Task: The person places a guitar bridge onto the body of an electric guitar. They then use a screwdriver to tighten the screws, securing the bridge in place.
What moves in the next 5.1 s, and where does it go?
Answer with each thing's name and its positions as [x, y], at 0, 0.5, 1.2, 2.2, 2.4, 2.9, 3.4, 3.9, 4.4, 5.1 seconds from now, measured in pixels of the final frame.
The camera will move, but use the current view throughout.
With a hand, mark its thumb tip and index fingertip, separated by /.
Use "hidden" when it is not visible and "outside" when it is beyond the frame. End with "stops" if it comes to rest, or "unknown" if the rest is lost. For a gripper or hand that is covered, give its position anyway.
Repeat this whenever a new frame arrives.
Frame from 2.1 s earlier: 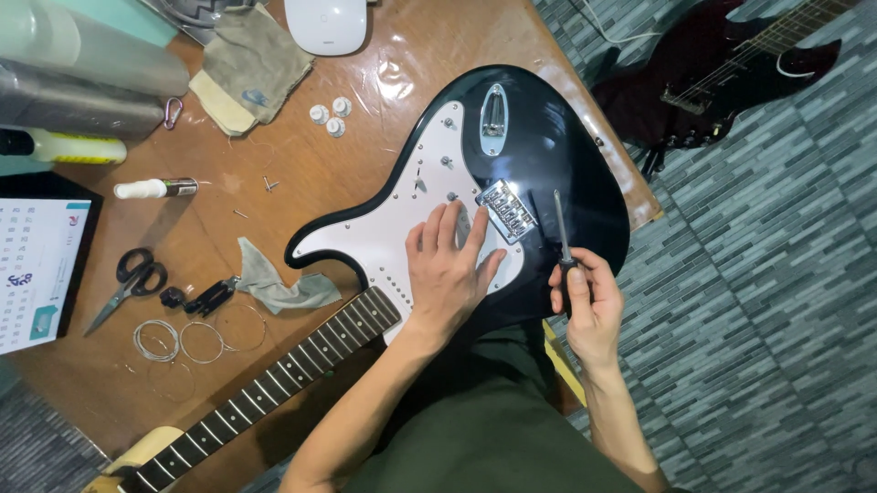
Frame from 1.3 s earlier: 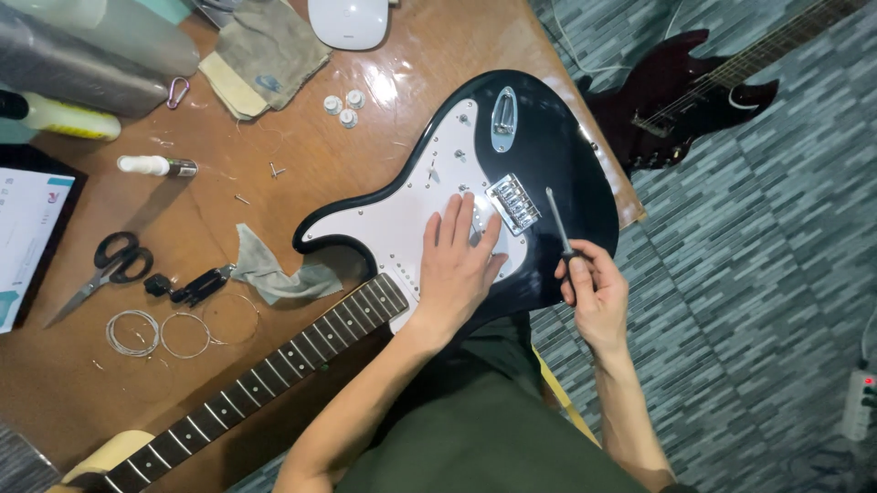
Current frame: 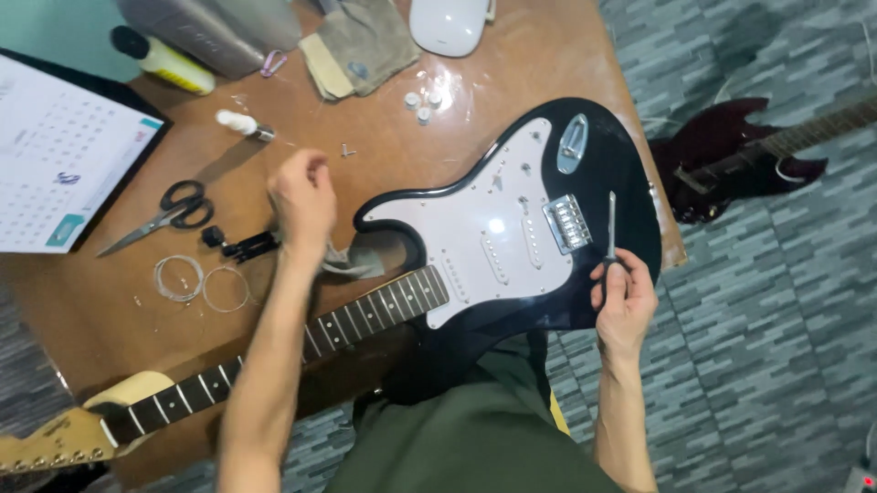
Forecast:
black-handled screwdriver: [610, 259] [615, 261] [627, 265] [617, 256] [623, 258] [641, 282] [637, 283] [637, 282] [642, 269] [640, 231]
small silver screw: [349, 153] [349, 153] [349, 153] hidden hidden [548, 180] [583, 191] [578, 192] [582, 193] [587, 194]
left hand: [322, 167]/[326, 160] [300, 170]/[294, 160] [279, 177]/[280, 172] [343, 144]/[337, 148] [328, 144]/[322, 138] [545, 187]/[553, 178] [577, 197]/[588, 194] [565, 204]/[587, 197] [572, 204]/[593, 172] [583, 193]/[583, 188]
right hand: [618, 264]/[612, 251] [623, 268]/[617, 255] [634, 275]/[625, 262] [622, 264]/[616, 253] [631, 267]/[624, 255] [652, 292]/[642, 279] [645, 291]/[637, 278] [648, 291]/[637, 277] [652, 279]/[642, 262] [648, 245]/[640, 226]

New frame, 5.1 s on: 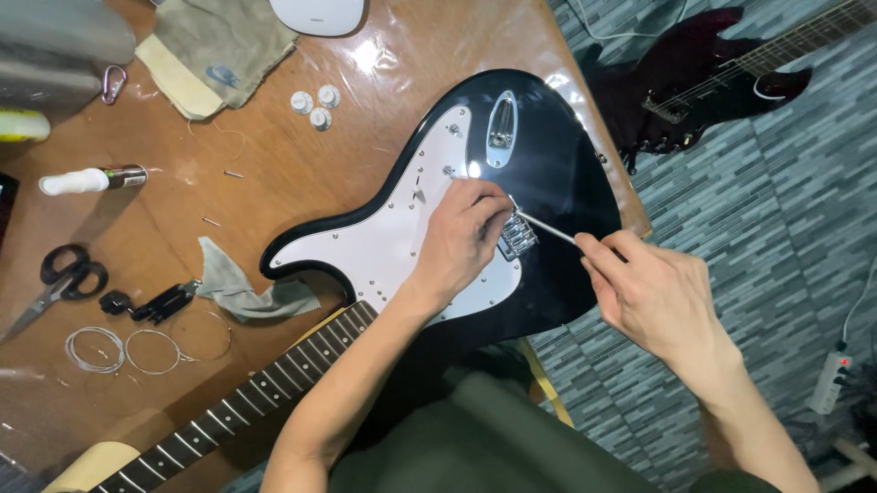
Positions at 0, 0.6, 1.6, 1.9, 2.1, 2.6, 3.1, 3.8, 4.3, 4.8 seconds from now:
black-handled screwdriver: [581, 244] [579, 238] [537, 218] [536, 211] [540, 210] [535, 206] [534, 218] [526, 219] [552, 222] [529, 220]
left hand: [510, 208]/[510, 204] [509, 209]/[511, 204] [513, 226]/[496, 193] [512, 224]/[495, 199] [513, 224]/[498, 200] [516, 226]/[505, 199] [515, 231]/[497, 192] [512, 237]/[503, 209] stops
right hand: [592, 258]/[581, 239] [599, 259]/[583, 235] [539, 250]/[555, 214] [540, 231]/[569, 219] [564, 234]/[554, 203] [533, 222]/[567, 209] [528, 233]/[581, 233] [527, 216]/[575, 225] [552, 231]/[599, 219] [565, 250]/[540, 202]

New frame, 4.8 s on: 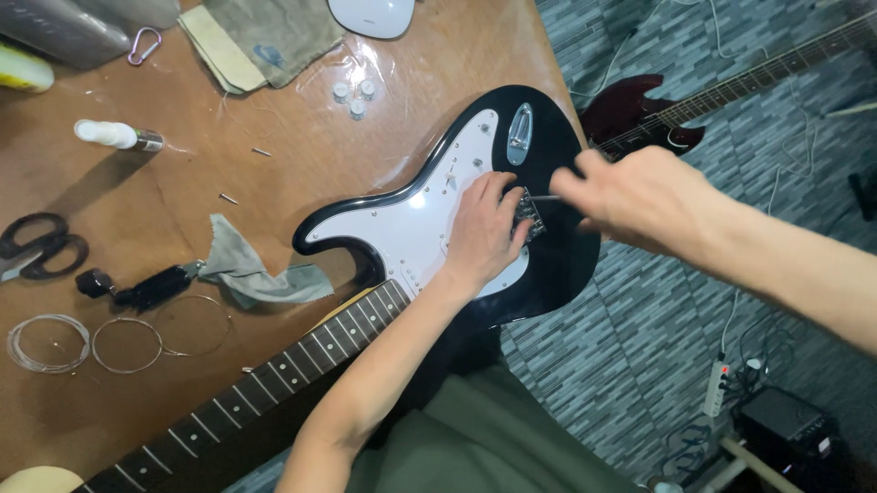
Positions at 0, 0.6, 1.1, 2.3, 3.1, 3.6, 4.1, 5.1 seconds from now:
left hand: [527, 220]/[521, 192] [527, 218]/[519, 193] [529, 221]/[519, 191] [509, 215]/[520, 191] [500, 208]/[515, 191] stops
right hand: [588, 220]/[567, 182] [597, 213]/[579, 198] [575, 199]/[582, 189] [567, 198]/[571, 172] [571, 203]/[568, 182] [571, 190]/[574, 190] [582, 216]/[579, 153] [571, 223]/[564, 212]

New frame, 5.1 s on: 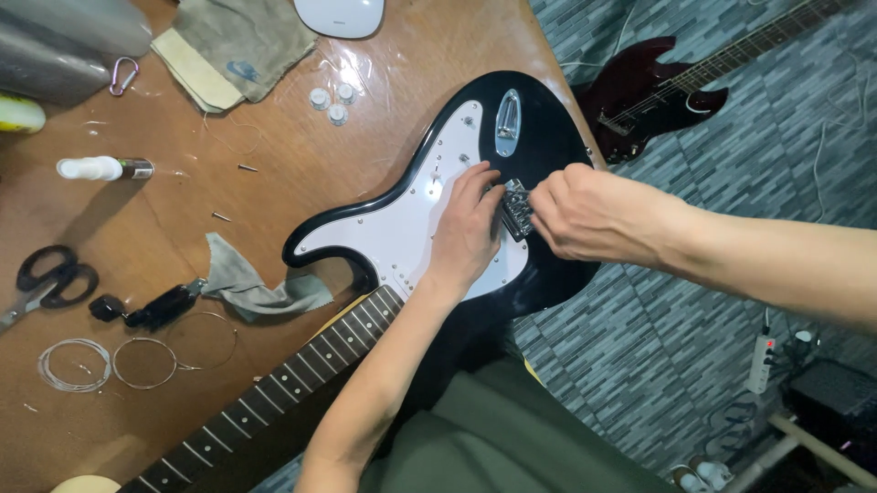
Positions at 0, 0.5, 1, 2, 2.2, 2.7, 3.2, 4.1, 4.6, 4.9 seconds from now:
black-handled screwdriver: [530, 193] [536, 192] [535, 182] [557, 182] [562, 182] hidden hidden [535, 185] [542, 186] [535, 185]
left hand: [493, 205]/[505, 190] [494, 210]/[501, 189] [537, 194]/[543, 179] [576, 208]/[556, 178] [550, 193]/[573, 178] [540, 205]/[574, 148] [505, 240]/[517, 204] [505, 231]/[509, 191] stops
right hand: [564, 216]/[556, 206] [577, 207]/[561, 200] [622, 213]/[557, 196] [539, 218]/[589, 197] [609, 195]/[577, 190] [585, 207]/[582, 200] [583, 195]/[572, 179] [585, 197]/[576, 203] [534, 205]/[561, 176] [580, 183]/[600, 214]

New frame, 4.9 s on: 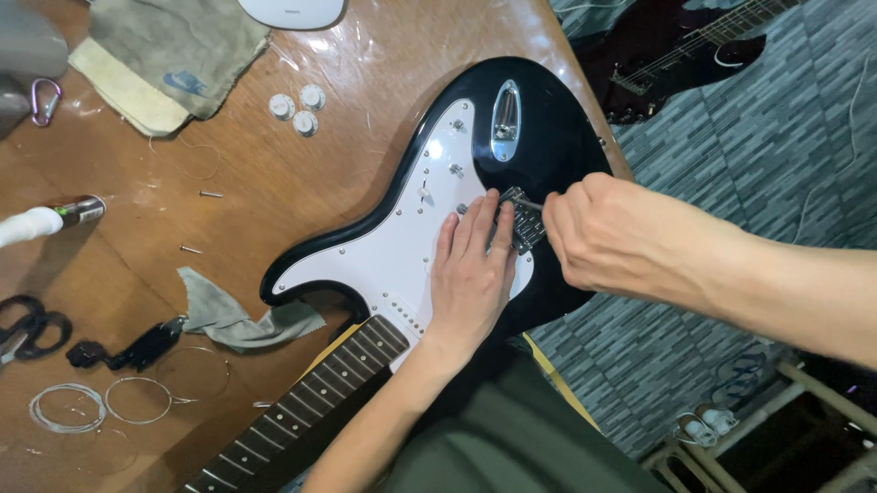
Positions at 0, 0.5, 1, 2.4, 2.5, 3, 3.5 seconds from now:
black-handled screwdriver: [539, 207] [527, 201] [530, 203] [566, 222] [560, 219] hidden hidden
left hand: [507, 244]/[509, 206] [508, 250]/[510, 205] [520, 252]/[507, 201] [513, 252]/[525, 227] stops
right hand: [592, 207]/[615, 241] [588, 211]/[570, 203] [578, 215]/[575, 214] [627, 259]/[586, 224] [625, 256]/[584, 222] [603, 240]/[589, 247] [584, 246]/[575, 239]

